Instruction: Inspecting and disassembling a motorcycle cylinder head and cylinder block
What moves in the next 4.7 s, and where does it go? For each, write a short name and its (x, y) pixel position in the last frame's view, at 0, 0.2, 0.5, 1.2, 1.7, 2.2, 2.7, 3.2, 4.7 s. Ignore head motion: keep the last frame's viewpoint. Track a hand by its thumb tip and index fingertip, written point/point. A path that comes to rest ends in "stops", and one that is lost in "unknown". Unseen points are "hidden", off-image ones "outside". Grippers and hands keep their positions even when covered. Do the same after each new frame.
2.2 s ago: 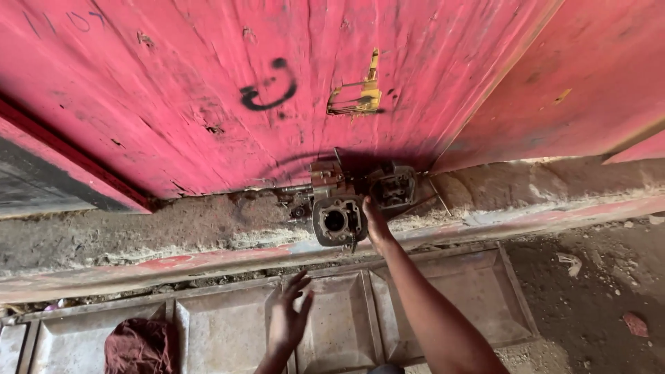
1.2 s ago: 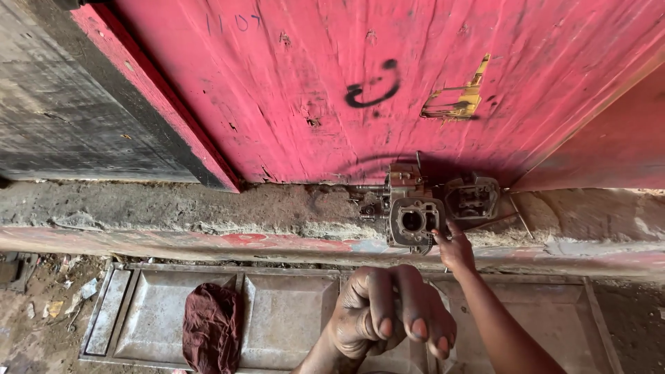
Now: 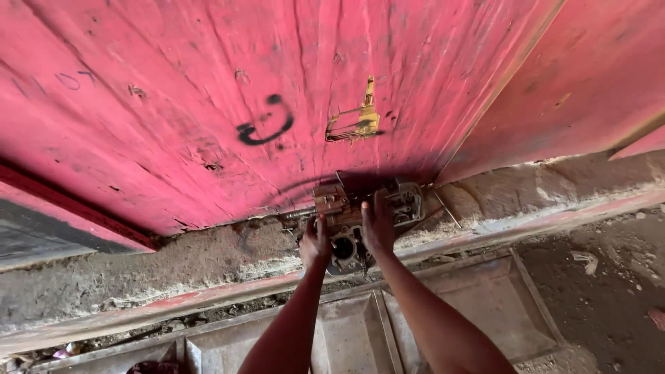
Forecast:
finned metal cylinder head: (403, 204) (403, 204) (403, 204) (399, 210) (397, 210) (412, 217) (460, 295) (412, 297) (405, 302)
left hand: (326, 214)/(319, 218) (317, 206)/(308, 210) (317, 214)/(310, 218) (311, 217)/(311, 218) (310, 216)/(307, 218) (311, 218)/(309, 216) (316, 215)/(308, 220) (311, 265)/(320, 249) (408, 357)/(357, 266)
right hand: (363, 203)/(376, 192) (372, 198)/(384, 183) (368, 221)/(371, 207) (396, 220)/(397, 217) (400, 218)/(399, 216) (402, 235)/(407, 229) (461, 315)/(457, 310) (429, 313)/(426, 299) (399, 249)/(403, 229)

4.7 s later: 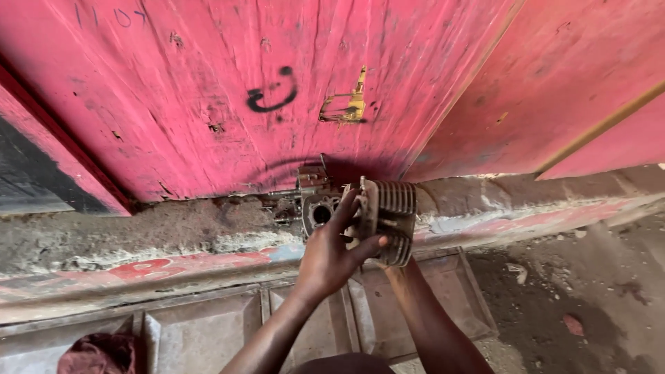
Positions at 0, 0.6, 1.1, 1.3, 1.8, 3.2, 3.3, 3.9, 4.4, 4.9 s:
finned metal cylinder head: (384, 222) (402, 221) (361, 222) (343, 241) (297, 268) (346, 202) (348, 201) (358, 199) (349, 206) (350, 209)
left hand: (389, 240)/(353, 189) (372, 229)/(364, 207) (347, 206)/(336, 207) (301, 215)/(325, 235) (262, 235)/(304, 232) (315, 162)/(324, 174) (317, 160)/(325, 171) (316, 169)/(331, 183) (295, 186)/(308, 186) (289, 192)/(311, 187)
right hand: (383, 184)/(382, 184) (410, 194)/(406, 194) (382, 198)/(378, 198) (343, 231)/(362, 208) (323, 277)/(334, 222) (384, 189)/(380, 182) (381, 187)/(377, 182) (379, 187)/(376, 188) (374, 198)/(371, 194) (373, 198)/(369, 193)

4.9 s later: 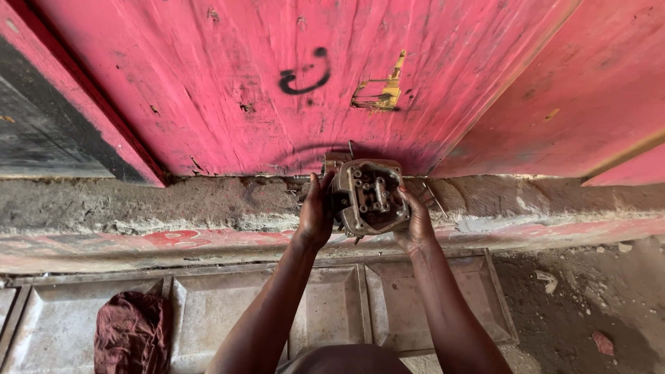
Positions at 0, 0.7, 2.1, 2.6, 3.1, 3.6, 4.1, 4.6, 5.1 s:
finned metal cylinder head: (370, 196) (371, 197) (368, 201) (369, 201) (368, 203) (368, 205) (365, 204) (361, 204) (355, 207)
left hand: (310, 174)/(333, 171) (332, 185)/(337, 186) (335, 183)/(349, 185) (333, 186)/(341, 188) (333, 186)/(340, 187) (331, 192)/(337, 186) (326, 193)/(334, 189) (326, 190)/(334, 188) (321, 186)/(331, 185)
right hand: (395, 188)/(391, 182) (394, 188)/(392, 182) (396, 193)/(396, 185) (400, 197)/(399, 185) (398, 198)/(396, 187) (397, 199)/(397, 190) (398, 199)/(399, 190) (393, 199)/(395, 192) (385, 201)/(392, 193)

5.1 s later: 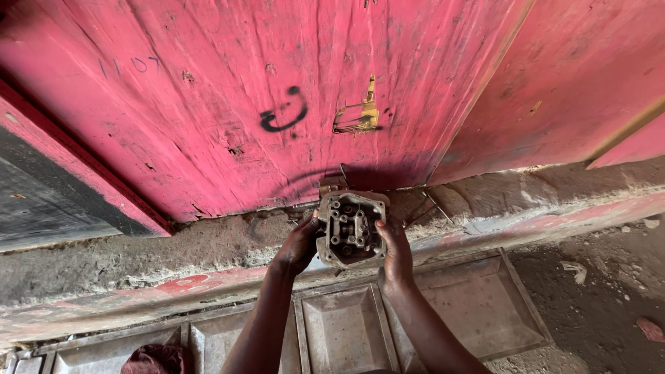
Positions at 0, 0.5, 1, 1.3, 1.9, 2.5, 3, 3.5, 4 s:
left hand: (317, 213)/(327, 209) (322, 215)/(327, 211) (317, 210)/(320, 208) (320, 207)/(343, 209) (313, 209)/(334, 211) (317, 206)/(338, 210) (321, 209)/(325, 208) (310, 204)/(334, 205) (324, 200)/(338, 210)
right hand: (377, 220)/(385, 209) (386, 221)/(391, 209) (382, 224)/(392, 213) (377, 220)/(389, 206) (376, 214)/(385, 204) (385, 215)/(393, 203) (393, 220)/(392, 213) (377, 205)/(384, 192) (390, 213)/(394, 203)

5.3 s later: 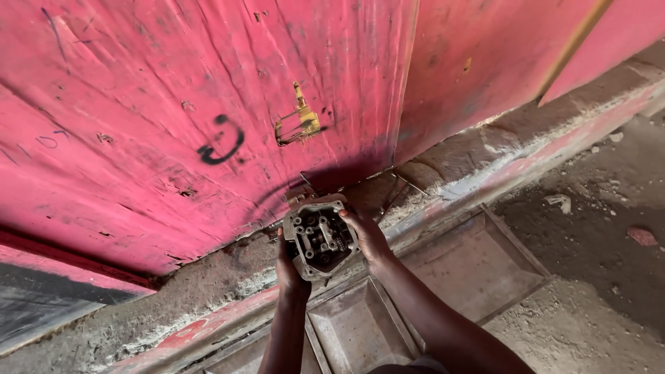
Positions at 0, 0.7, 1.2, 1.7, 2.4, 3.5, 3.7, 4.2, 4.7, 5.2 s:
left hand: (276, 227)/(302, 224) (275, 230)/(303, 223) (278, 228)/(307, 222) (279, 231)/(304, 223) (278, 236)/(302, 227) (275, 232)/(306, 228) (276, 238)/(298, 235) (304, 262)/(279, 241) (290, 236)/(312, 223) (288, 212)/(306, 209)

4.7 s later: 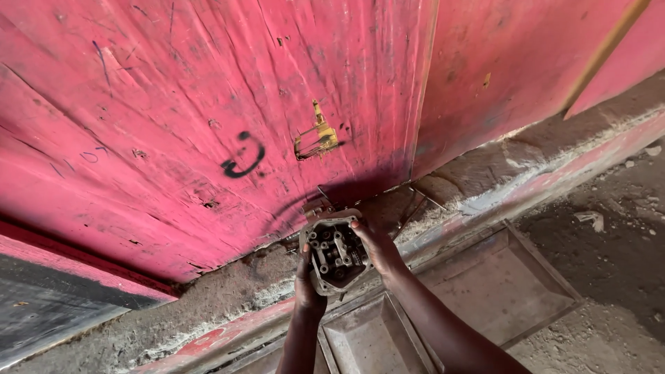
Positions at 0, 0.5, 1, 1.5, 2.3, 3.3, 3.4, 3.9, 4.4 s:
left hand: (306, 247)/(329, 234) (305, 223)/(323, 221) (305, 233)/(311, 232) (303, 237)/(305, 232) (300, 247)/(301, 234) (302, 241)/(309, 232) (298, 242)/(304, 235) (298, 244)/(307, 238) (302, 241)/(311, 240)
right hand: (355, 223)/(355, 212) (358, 220)/(368, 218) (353, 219)/(363, 212) (350, 222)/(362, 212) (344, 229)/(351, 208) (372, 226)/(363, 231) (375, 225)/(366, 229) (367, 227)/(360, 232) (360, 223)/(351, 229)

